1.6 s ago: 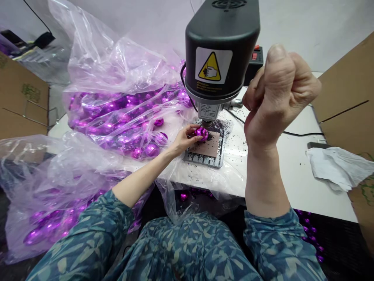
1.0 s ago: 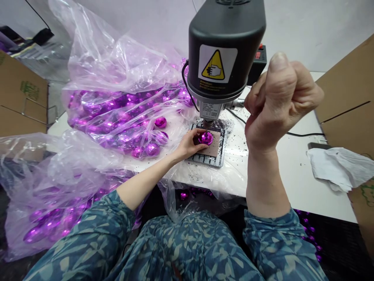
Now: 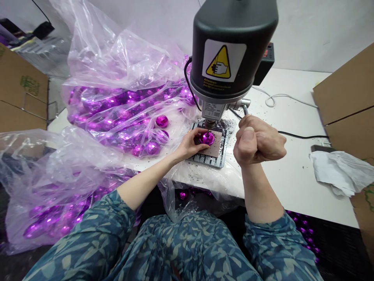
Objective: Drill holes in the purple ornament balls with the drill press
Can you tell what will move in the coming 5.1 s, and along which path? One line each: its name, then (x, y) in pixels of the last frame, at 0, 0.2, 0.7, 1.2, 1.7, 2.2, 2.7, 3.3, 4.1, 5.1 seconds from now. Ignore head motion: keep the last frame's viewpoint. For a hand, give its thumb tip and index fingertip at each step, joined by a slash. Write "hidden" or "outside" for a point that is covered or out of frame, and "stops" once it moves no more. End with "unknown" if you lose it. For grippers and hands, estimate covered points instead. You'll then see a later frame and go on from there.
shiny purple ornament ball: (208, 139) (208, 139) (202, 180) hidden hidden hidden hidden hidden hidden hidden
shiny purple ornament ball: (162, 122) (162, 122) (162, 122) (160, 117) (198, 130) (206, 135) (201, 138) (209, 137) (208, 139) (200, 153)
drill press feed lever: (246, 114) (244, 115) (250, 102) (247, 104) (250, 104) (253, 105) (251, 105) (249, 105) (246, 108) (247, 104)
left hand: (209, 146)/(208, 132) (210, 146)/(207, 132) (205, 189)/(203, 174) (171, 124)/(171, 120) (198, 129)/(195, 121) (207, 137)/(204, 128) (202, 137)/(202, 130) (208, 143)/(207, 131) (211, 145)/(206, 132) (210, 160)/(203, 149)
right hand: (244, 130)/(251, 150) (241, 133)/(245, 152) (289, 39)/(268, 106) (285, 59)/(265, 115) (284, 66)/(265, 117) (294, 66)/(269, 118) (285, 67)/(267, 118) (287, 66)/(268, 118) (267, 105)/(258, 139) (287, 43)/(266, 106)

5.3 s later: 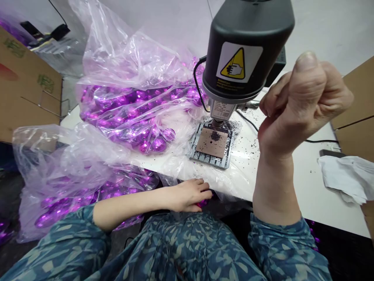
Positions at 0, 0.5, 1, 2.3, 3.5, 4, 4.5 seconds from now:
shiny purple ornament ball: (169, 135) (168, 129) (195, 125) (215, 139) (211, 156) hidden hidden
left hand: (204, 213)/(208, 202) (175, 130)/(173, 130) (195, 121)/(196, 118) (215, 145)/(213, 132) (213, 163)/(207, 151) (196, 161)/(201, 161) unknown
right hand: (303, 61)/(277, 110) (310, 58)/(274, 113) (304, 66)/(278, 117) (280, 106)/(266, 141) (310, 50)/(279, 111) (311, 52)/(280, 113) (303, 56)/(279, 116)

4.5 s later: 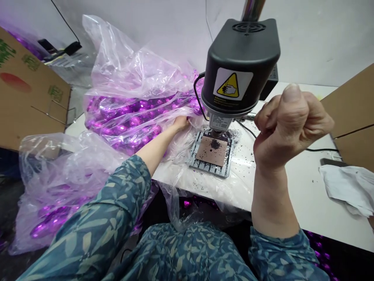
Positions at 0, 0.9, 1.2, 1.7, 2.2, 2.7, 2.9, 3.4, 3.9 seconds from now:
shiny purple ornament ball: hidden (199, 141) (205, 144) (210, 146) stops
drill press feed lever: (253, 118) (256, 121) (257, 122) (257, 122) (256, 122) (252, 123) stops
right hand: (286, 83)/(271, 130) (291, 90)/(270, 134) (291, 93)/(272, 133) (295, 95)/(271, 135) (298, 95)/(273, 135) (267, 123)/(262, 154) (265, 128)/(261, 156) (251, 143)/(254, 160) (271, 119)/(257, 145)

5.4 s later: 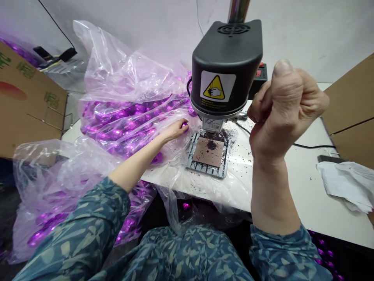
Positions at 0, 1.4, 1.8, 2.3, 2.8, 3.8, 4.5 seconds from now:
shiny purple ornament ball: (185, 125) (200, 140) (204, 144) (208, 148) (210, 149) (210, 149) hidden
drill press feed lever: (246, 116) (248, 123) (250, 123) (250, 124) (246, 122) (243, 128) (243, 123)
left hand: (190, 127)/(189, 125) (202, 142)/(196, 133) (207, 150)/(201, 137) (213, 155)/(208, 143) (214, 155)/(207, 142) (213, 155)/(207, 143) (195, 223)/(203, 216)

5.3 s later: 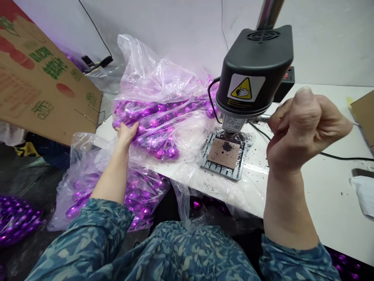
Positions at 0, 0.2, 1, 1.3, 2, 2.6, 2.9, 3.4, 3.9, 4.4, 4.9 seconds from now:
shiny purple ornament ball: hidden hidden (205, 130) (205, 130) (206, 131) (222, 146) (226, 149) (227, 150) (227, 149) (226, 150) (226, 175)
clear plastic bag of purple balls: (162, 113) (162, 111) (170, 106) (169, 113) stops
drill press feed lever: (266, 119) (266, 119) (267, 119) (267, 120) (267, 121) (270, 122) (270, 122) (268, 121) (266, 124) (264, 130) (269, 121)
left hand: (139, 125)/(127, 120) (134, 122)/(132, 121) (129, 88)/(124, 99) (148, 111)/(141, 99) (205, 136)/(207, 128) (222, 148)/(219, 139) (224, 154)/(222, 142) (228, 156)/(223, 144) (229, 157)/(223, 144) (229, 157)/(223, 145) (229, 183)/(226, 173)
right hand: (298, 86)/(280, 131) (301, 86)/(279, 132) (298, 88)/(281, 132) (298, 88)/(282, 134) (299, 95)/(281, 136) (308, 97)/(284, 138) (302, 99)/(283, 138) (295, 101)/(282, 140) (274, 127)/(273, 156) (254, 147)/(261, 167) (297, 78)/(287, 117)

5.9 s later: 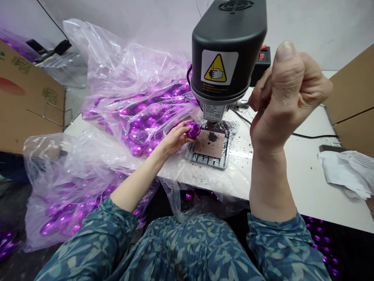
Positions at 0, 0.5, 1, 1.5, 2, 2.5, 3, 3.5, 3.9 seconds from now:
shiny purple ornament ball: (193, 130) (197, 135) (205, 137) (211, 140) (210, 140) (210, 139) (209, 140) hidden hidden
drill press feed lever: (248, 105) (246, 105) (248, 106) (248, 105) (244, 107) (244, 112) (244, 106) stops
left hand: (192, 128)/(194, 123) (204, 140)/(193, 129) (204, 138)/(200, 131) (214, 147)/(209, 134) (215, 147)/(209, 134) (214, 148)/(209, 134) (215, 146)/(209, 134) (201, 215)/(207, 206) (184, 128)/(185, 123)
right hand: (280, 45)/(265, 103) (290, 47)/(270, 103) (289, 50)/(267, 103) (305, 42)/(270, 105) (262, 97)/(254, 134) (244, 125)/(249, 147) (260, 93)/(252, 132) (273, 53)/(264, 106) (274, 54)/(263, 108)

